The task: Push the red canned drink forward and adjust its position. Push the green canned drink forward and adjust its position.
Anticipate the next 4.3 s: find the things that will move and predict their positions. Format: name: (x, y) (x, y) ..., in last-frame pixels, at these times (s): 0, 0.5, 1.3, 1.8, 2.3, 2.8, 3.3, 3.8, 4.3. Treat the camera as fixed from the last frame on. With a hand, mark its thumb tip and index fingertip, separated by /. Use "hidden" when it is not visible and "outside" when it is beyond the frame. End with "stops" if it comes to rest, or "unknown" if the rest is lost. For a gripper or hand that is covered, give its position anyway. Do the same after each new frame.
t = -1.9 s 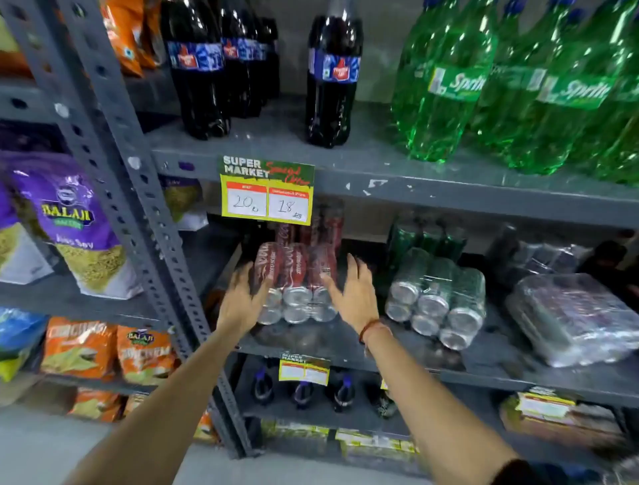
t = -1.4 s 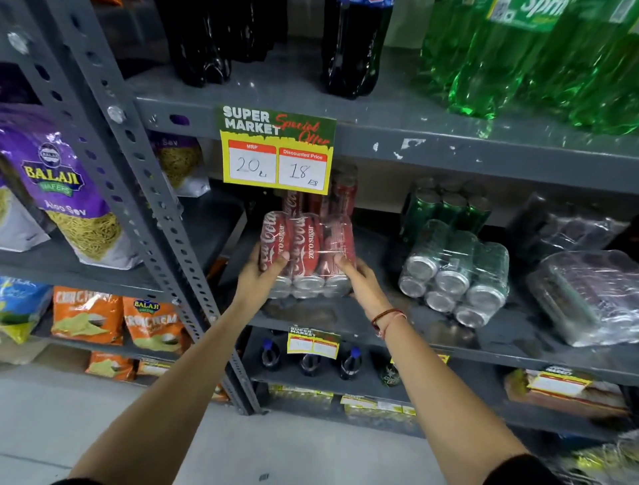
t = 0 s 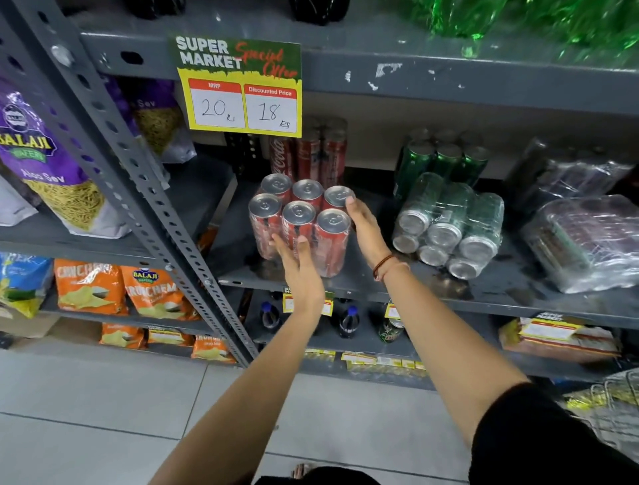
red Coca-Cola can six-pack: (302, 222) (320, 219) (307, 211) (301, 212) (285, 212) stops
green Sprite can six-pack: (448, 225) (448, 225) (448, 225) (448, 225) (447, 223) (443, 224) (439, 239) (441, 253) (439, 233)
left hand: (301, 235)/(275, 231) (293, 198)/(320, 212) (281, 210)/(271, 213) (259, 195)/(277, 207) (383, 173)/(370, 153) (431, 198)/(416, 207) (417, 253)/(394, 227) (415, 283)/(387, 252) (409, 259)/(383, 238)
right hand: (345, 198)/(338, 198) (338, 254)/(344, 240) (353, 189)/(357, 188) (335, 218)/(350, 207) (480, 203)/(506, 202) (470, 221)/(469, 224) (470, 262)/(493, 228) (474, 287)/(506, 246) (500, 250)/(516, 228)

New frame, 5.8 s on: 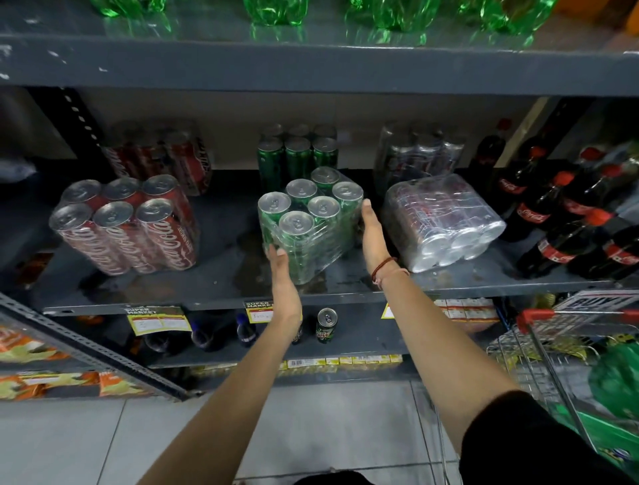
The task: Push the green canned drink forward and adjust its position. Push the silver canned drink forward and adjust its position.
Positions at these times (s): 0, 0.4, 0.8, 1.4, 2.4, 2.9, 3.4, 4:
silver Diet Coke can six-pack: (441, 221) (441, 221) (429, 222) (437, 221) (457, 222) (460, 223) (456, 220) (449, 207)
left hand: (281, 249)/(273, 241) (252, 221)/(275, 221) (387, 193)/(372, 168) (446, 218)/(418, 216) (439, 250)/(422, 229) (421, 200)/(419, 196) (437, 265)/(418, 247) (421, 228)/(399, 216)
right hand: (358, 198)/(350, 202) (356, 239)/(356, 229) (461, 181)/(466, 176) (481, 213)/(486, 220) (530, 186)/(485, 193) (511, 245)/(499, 238) (523, 185)/(497, 190) (513, 197)/(490, 192)

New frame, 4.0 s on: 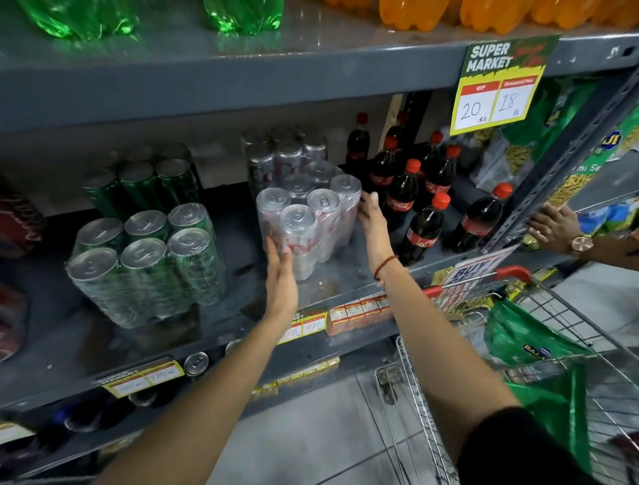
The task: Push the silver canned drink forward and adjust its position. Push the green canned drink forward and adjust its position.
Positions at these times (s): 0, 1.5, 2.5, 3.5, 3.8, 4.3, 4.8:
red Coca-Cola can six-pack: (11, 320) (11, 320) (11, 320) (11, 320) (11, 320) (11, 320) outside
green Sprite can six-pack: (148, 264) (148, 264) (148, 264) (157, 291) (158, 292) (147, 294) (147, 294)
silver Diet Coke can six-pack: (309, 217) (334, 242) (346, 238) stops
left hand: (287, 244)/(269, 233) (308, 305)/(286, 270) (138, 317)/(145, 330) (129, 362)/(99, 321) (128, 364)/(98, 324) outside/(0, 353) outside
right hand: (369, 194)/(351, 191) (362, 289)/(375, 253) (255, 302)/(263, 296) (204, 334)/(227, 287) (205, 337)/(229, 289) (131, 364)/(141, 353) outside/(32, 315)

